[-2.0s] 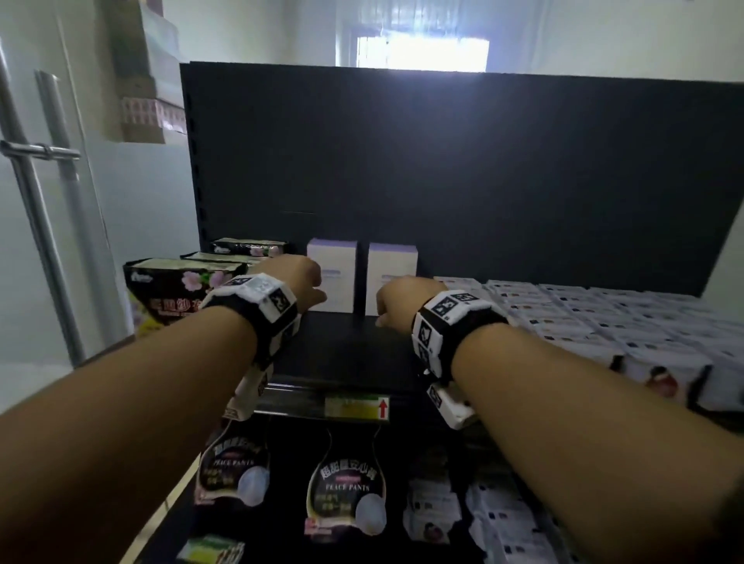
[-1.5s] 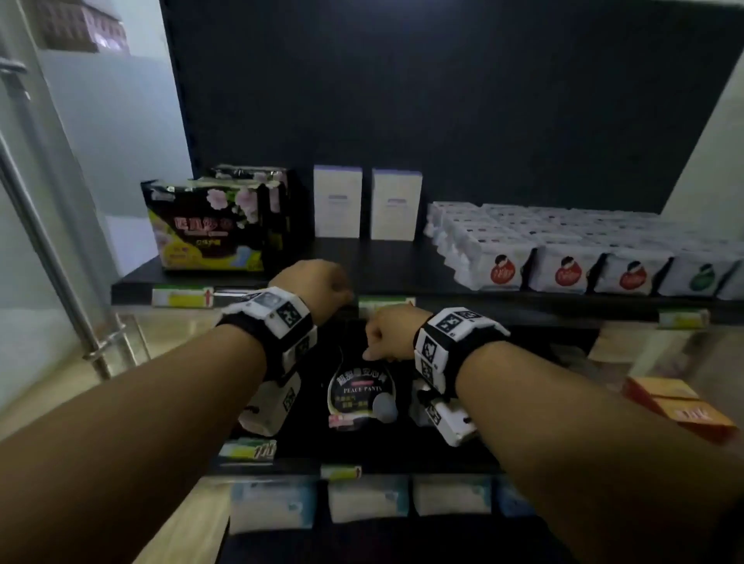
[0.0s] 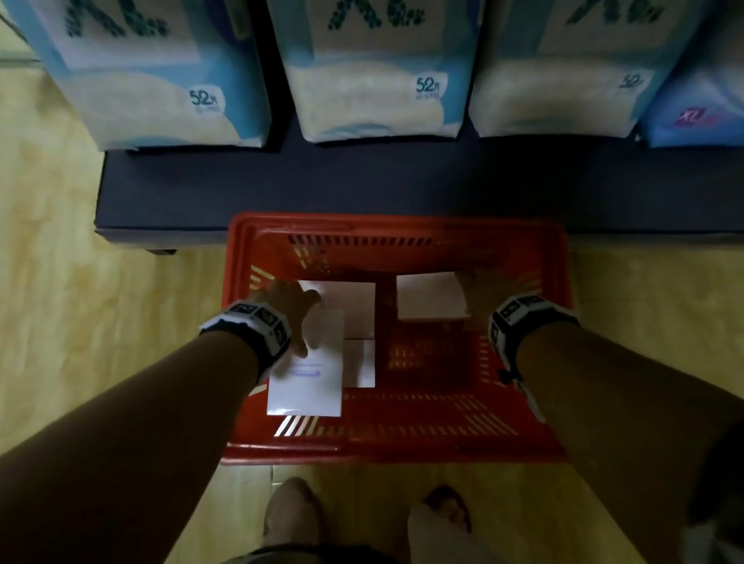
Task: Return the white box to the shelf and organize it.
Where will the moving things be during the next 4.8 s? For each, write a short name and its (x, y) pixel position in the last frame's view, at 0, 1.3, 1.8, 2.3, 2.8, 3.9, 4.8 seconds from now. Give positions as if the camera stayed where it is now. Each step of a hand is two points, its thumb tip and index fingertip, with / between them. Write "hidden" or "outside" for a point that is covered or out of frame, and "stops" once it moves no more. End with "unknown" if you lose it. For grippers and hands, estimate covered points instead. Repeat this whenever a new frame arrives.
white box with purple top: (307, 363) (311, 386) (330, 346) hidden hidden hidden hidden
white box with purple top: (431, 297) (409, 312) (415, 323) (436, 130) hidden hidden hidden
left hand: (302, 354)/(316, 295) (306, 325)/(291, 290) (314, 379)/(306, 297) unknown
right hand: (465, 309)/(462, 270) (389, 339)/(385, 267) (425, 348)/(437, 279) (479, 194)/outside unknown

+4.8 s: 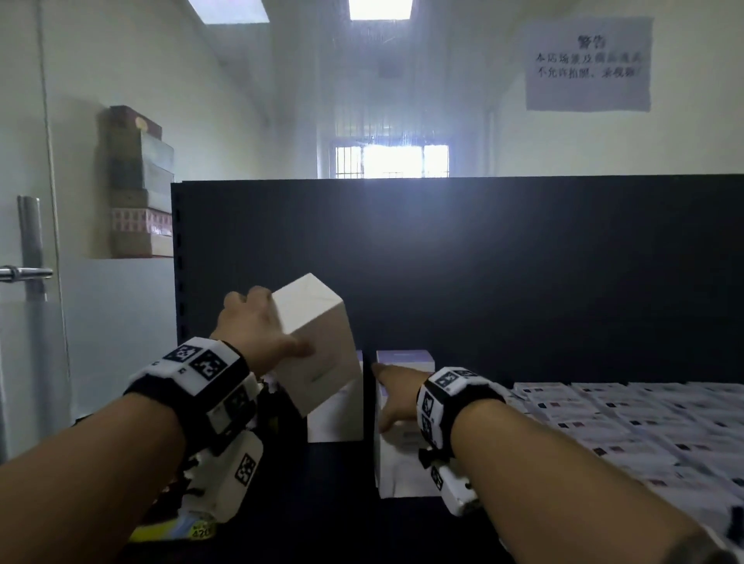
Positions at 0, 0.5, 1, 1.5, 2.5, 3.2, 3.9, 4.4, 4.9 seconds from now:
white box with purple top: (312, 343) (341, 275) (337, 336) (306, 448) (326, 438) (332, 438) (327, 475) hidden hidden
white box with purple top: (407, 440) (397, 440) (397, 440) (397, 440) (410, 434) (412, 435) (427, 470) hidden hidden
left hand: (313, 344)/(271, 300) (319, 279)/(318, 295) (338, 359)/(329, 279) (312, 429)/(313, 385) (323, 413)/(328, 381) (334, 429)/(321, 364) outside outside outside
right hand: (371, 425)/(370, 373) (365, 297)/(367, 301) (337, 371)/(361, 304) (328, 429)/(332, 375) (431, 420)/(409, 379) (424, 409)/(412, 368) outside outside outside

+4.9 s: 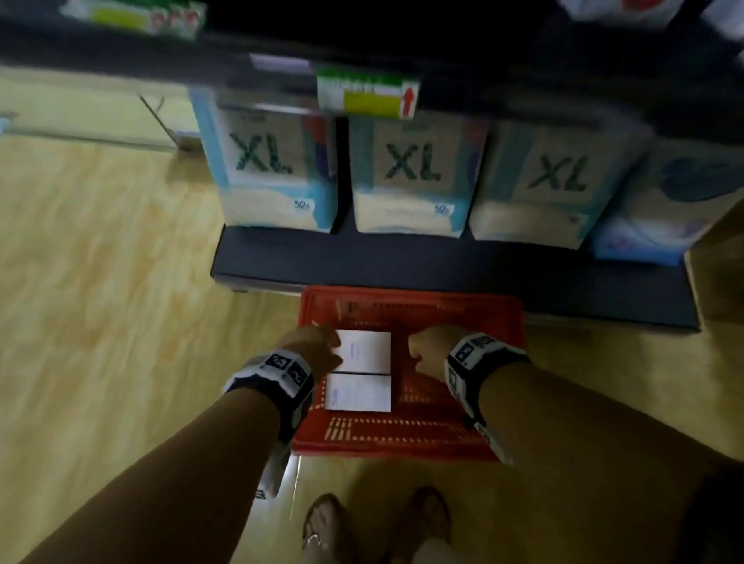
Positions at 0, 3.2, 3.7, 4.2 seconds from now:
white box with purple top: (362, 351) (406, 357) (421, 366) (421, 370)
white box with purple top: (358, 393) (358, 393) (358, 393) (377, 381)
right hand: (420, 362)/(419, 351) (392, 350)/(395, 328) (424, 374)/(426, 329) (427, 371)/(442, 334)

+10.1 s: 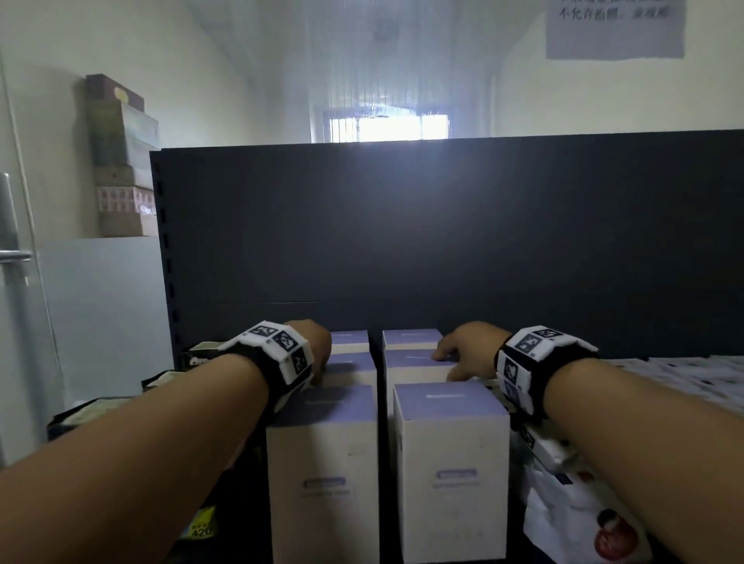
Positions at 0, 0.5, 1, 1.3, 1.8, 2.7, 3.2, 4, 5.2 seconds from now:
white box with purple top: (451, 474) (451, 474) (443, 459) (439, 453) (430, 459) (430, 459) (430, 459) (430, 459) (449, 455)
black floral sanitary pad pack: (145, 471) (145, 471) (145, 471) (145, 471) (145, 471) (104, 503) (111, 495) (120, 488) (106, 446)
left hand: (322, 379)/(311, 367) (337, 372)/(317, 359) (312, 425)/(316, 395) (317, 425)/(319, 391) (61, 426)/(58, 390) (71, 456)/(84, 436) (113, 381)/(127, 377) (100, 373)/(131, 373) (320, 428)/(332, 404)
right hand: (448, 372)/(431, 349) (445, 352)/(446, 351) (439, 416)/(436, 386) (438, 417)/(437, 388) (415, 398)/(421, 367) (179, 462)/(216, 389) (182, 453)/(209, 373) (175, 458)/(208, 393) (476, 429)/(454, 391)

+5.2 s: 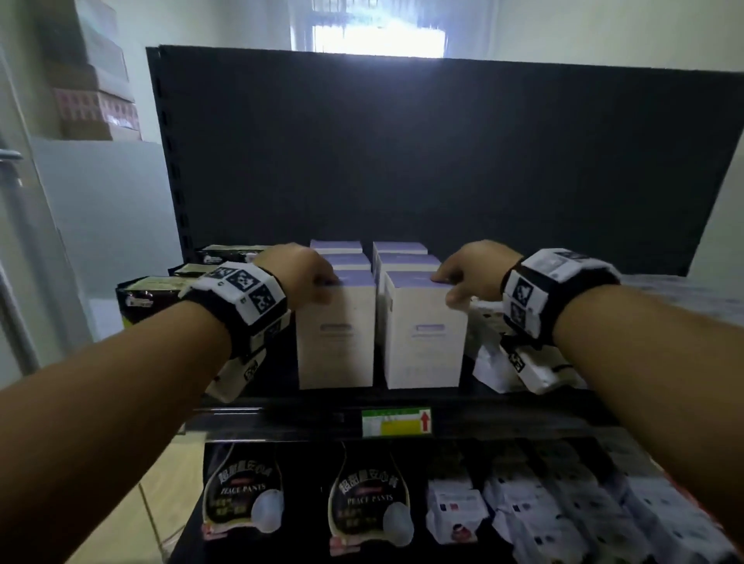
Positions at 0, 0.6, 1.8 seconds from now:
white box with purple top: (336, 330) (340, 332) (468, 334)
left hand: (332, 293)/(339, 280) (331, 290)/(334, 282) (619, 346)/(595, 324)
right hand: (447, 298)/(433, 275) (516, 265)/(499, 243) (719, 352)/(683, 317)

